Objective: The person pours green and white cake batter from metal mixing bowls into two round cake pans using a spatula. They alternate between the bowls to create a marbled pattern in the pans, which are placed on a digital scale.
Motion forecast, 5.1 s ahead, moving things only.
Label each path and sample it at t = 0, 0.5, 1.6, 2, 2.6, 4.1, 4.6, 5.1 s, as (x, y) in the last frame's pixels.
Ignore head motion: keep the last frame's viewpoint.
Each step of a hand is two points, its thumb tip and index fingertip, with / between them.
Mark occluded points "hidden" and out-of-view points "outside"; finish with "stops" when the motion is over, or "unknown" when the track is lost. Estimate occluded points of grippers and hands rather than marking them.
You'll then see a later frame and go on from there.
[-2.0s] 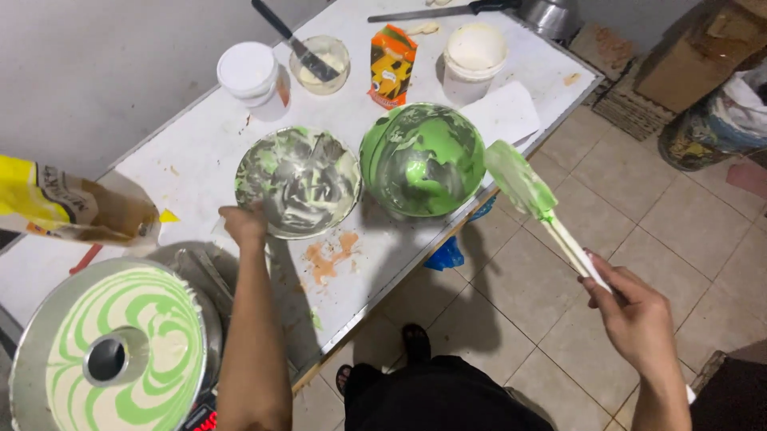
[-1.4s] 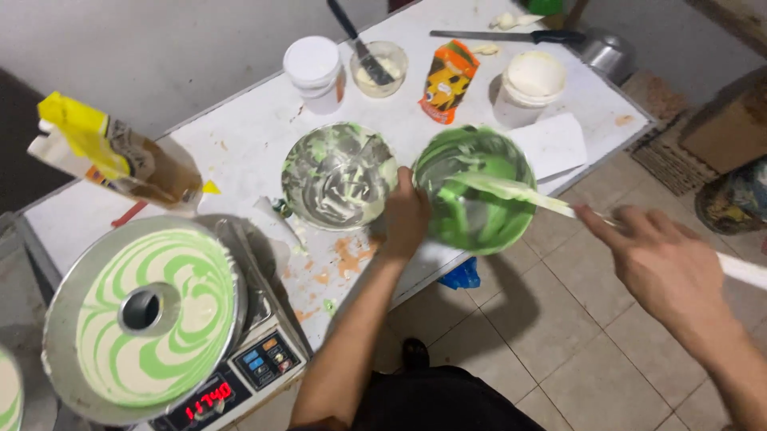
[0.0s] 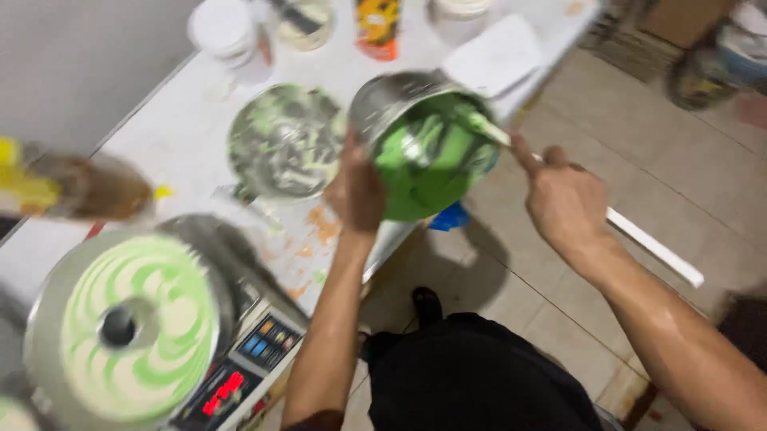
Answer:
white long-handled spatula: (551, 174) (401, 197) (180, 290) (198, 330) (228, 328) (502, 111) (527, 129) (376, 155)
deep metal bowl of green batter: (425, 146) (278, 170) outside outside outside (335, 136) (449, 121) (370, 161)
left hand: (363, 158)/(364, 141) (198, 202)/(239, 209) outside outside outside (230, 146)/(232, 147) (400, 148)/(395, 140) (313, 328)/(324, 304)
right hand: (541, 178)/(513, 145) (428, 194)/(415, 167) (232, 261)/(201, 238) (247, 297)/(230, 270) (288, 297)/(258, 275) (548, 142)/(522, 118) (554, 140)/(547, 111) (390, 177)/(375, 165)

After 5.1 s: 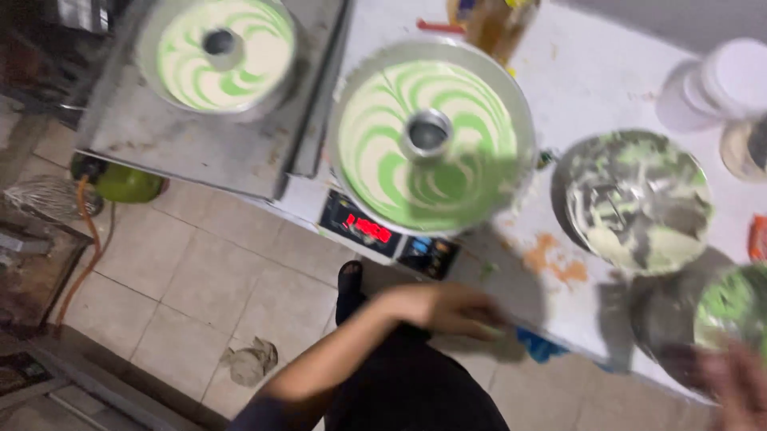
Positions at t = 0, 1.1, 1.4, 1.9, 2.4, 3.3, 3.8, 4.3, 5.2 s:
white long-handled spatula: (737, 326) (737, 326) (737, 326) (737, 326) (737, 326) (737, 326) (737, 326) outside outside
deep metal bowl of green batter: (719, 329) (719, 329) (719, 329) (719, 329) (719, 329) (719, 329) (719, 329) (719, 329) (739, 388)
round tube cake pan with dense green swirls: (429, 135) (416, 146) (323, 102) (215, 48) (224, 58) (240, 74) stops
round tube cake pan with sparse green swirls: (219, 48) (225, 59) (142, 19) outside (249, 39) (439, 138) stops
left hand: (492, 326)/(505, 318) (227, 144)/(226, 137) (152, 119)/(161, 105) outside/(21, 65) (182, 167)/(184, 141) (314, 252)/(336, 249) (472, 348)/(474, 327) (551, 201)/(534, 199) (629, 301)/(651, 291)
right hand: (669, 346)/(666, 317) (403, 246)/(415, 236) (339, 199)/(350, 203) (250, 119)/(256, 119) (356, 151)/(384, 123) unknown

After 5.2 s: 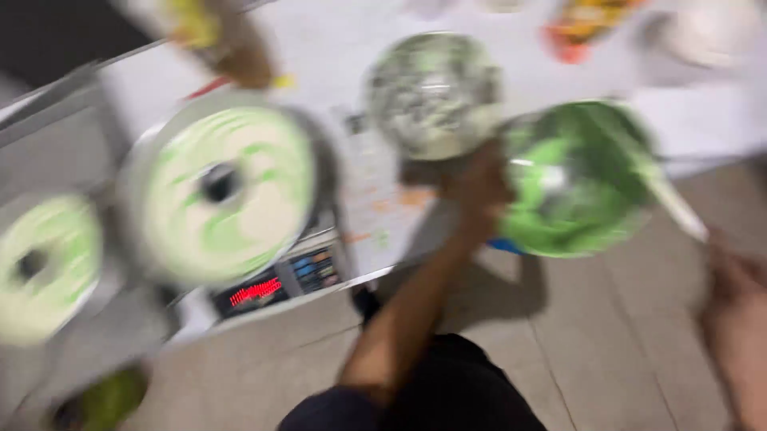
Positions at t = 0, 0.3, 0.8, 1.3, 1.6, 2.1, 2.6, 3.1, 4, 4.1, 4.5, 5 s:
white long-handled spatula: (677, 210) (742, 244) outside outside outside outside (750, 270) (621, 235) (342, 183) (332, 196) (346, 218) (340, 234)
deep metal bowl of green batter: (575, 180) (574, 210) (617, 177) (689, 121) (738, 148) outside (675, 92) (646, 123) (57, 206) (57, 204) (117, 187) (120, 188)
left hand: (485, 173)/(493, 152) (497, 171)/(511, 147) (490, 129)/(533, 92) (479, 63)/(536, 15) (519, 58)/(553, 64) (577, 57)/(652, 34) (485, 37)/outside (499, 57)/(552, 34) outside/(9, 160) (25, 147)/(27, 164) (75, 146)/(70, 180) (88, 144)/(75, 176)
right hand: (724, 290)/(713, 229) (700, 222)/(658, 182) outside/(726, 168) outside outside outside outside/(718, 207) (634, 259)/(634, 213) (334, 214)/(327, 177) (326, 225)/(320, 186) (352, 238)/(342, 204) (358, 256)/(352, 225)

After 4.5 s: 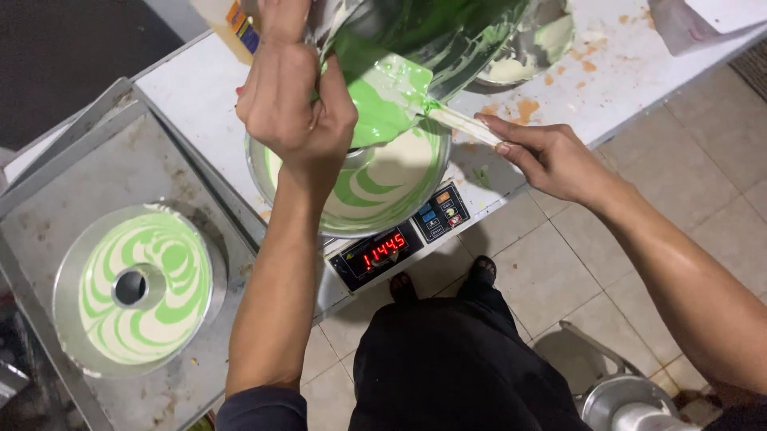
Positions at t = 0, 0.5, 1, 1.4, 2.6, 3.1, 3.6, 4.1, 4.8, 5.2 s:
white long-handled spatula: (485, 134) (487, 149) (491, 157) (500, 158) (479, 193) (494, 203) (494, 194) (495, 162) (708, 78) outside
deep metal bowl of green batter: (419, 42) (418, 47) (408, 51) (419, 52) (436, 51) (388, 54) (374, 58) (374, 29) outside (664, 27)
left hand: (300, 52)/(305, 88) (307, 52)/(309, 83) (313, 53)/(319, 78) (313, 55)/(320, 93) (321, 62)/(345, 99) (296, 17)/(300, 63) (274, 26)/(268, 55) (274, 7)/outside outside (564, 17)/(560, 22)
right hand: (501, 149)/(482, 119) (505, 169)/(494, 138) (511, 175)/(501, 152) (528, 172)/(516, 151) (494, 225)/(488, 185) (520, 227)/(502, 194) (525, 223)/(509, 197) (518, 187)/(509, 155) (739, 120)/(739, 74) outside

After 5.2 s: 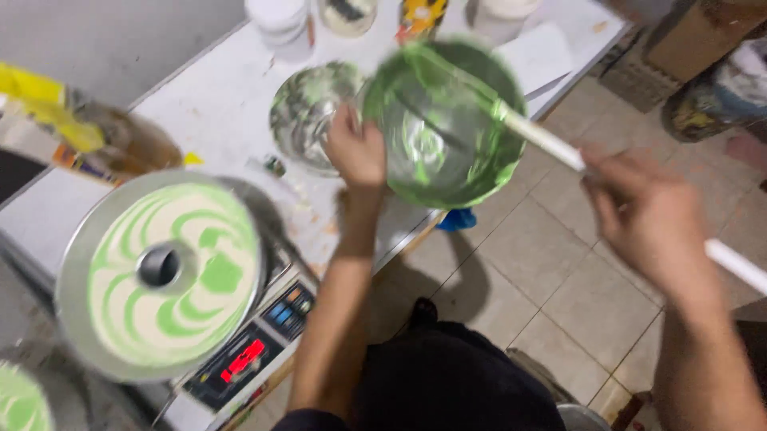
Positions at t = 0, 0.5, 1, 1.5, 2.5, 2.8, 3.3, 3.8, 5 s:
white long-handled spatula: (569, 158) (574, 157) (549, 91) (522, 103) (531, 239) (559, 200) (509, 224) (495, 260) (340, 142)
deep metal bowl of green batter: (443, 123) (446, 141) (450, 158) (466, 158) (467, 153) (464, 153) (470, 155) (469, 151) (438, 145)
left hand: (359, 125)/(357, 130) (390, 151)/(370, 150) (408, 101)/(401, 103) (420, 120)/(431, 91) (430, 163)/(438, 131) (423, 156)/(438, 133) (440, 153)/(454, 151) (450, 149)/(449, 118) (233, 325)/(128, 342)
right hand: (587, 185)/(576, 150) (579, 165)/(556, 149) (528, 109)/(506, 111) (491, 125)/(489, 135) (538, 249)/(522, 237) (555, 204)/(531, 185) (518, 232)/(501, 219) (493, 247)/(481, 243) (357, 137)/(328, 123)

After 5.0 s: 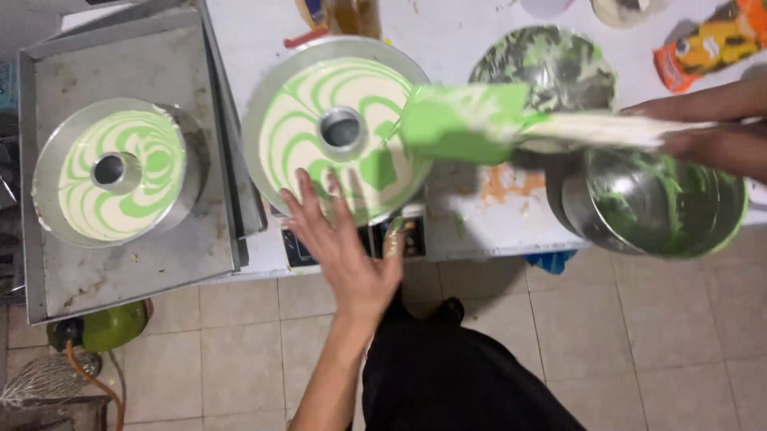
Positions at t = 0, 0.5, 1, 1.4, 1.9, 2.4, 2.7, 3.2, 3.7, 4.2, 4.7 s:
white long-handled spatula: (629, 132) (526, 151) (542, 171) (532, 187) (519, 207) (632, 246) outside outside outside (701, 40) (519, 125)
metal bowl of white batter: (545, 78) (545, 78) (545, 78) (545, 78) (545, 78) (545, 78) (545, 78) (538, 81) (525, 57) outside outside
left hand: (402, 225)/(328, 179) (471, 227)/(427, 135) (441, 228)/(390, 134) (403, 227)/(372, 125) (349, 211)/(325, 115) (477, 234)/(450, 135) (623, 246)/(628, 148) (518, 134)/(479, 127) (476, 103)/(469, 105) (445, 30)/(441, 13) (344, 30)/outside
right hand: (662, 139)/(632, 105) (542, 150)/(530, 127) (577, 178)/(558, 150) unknown

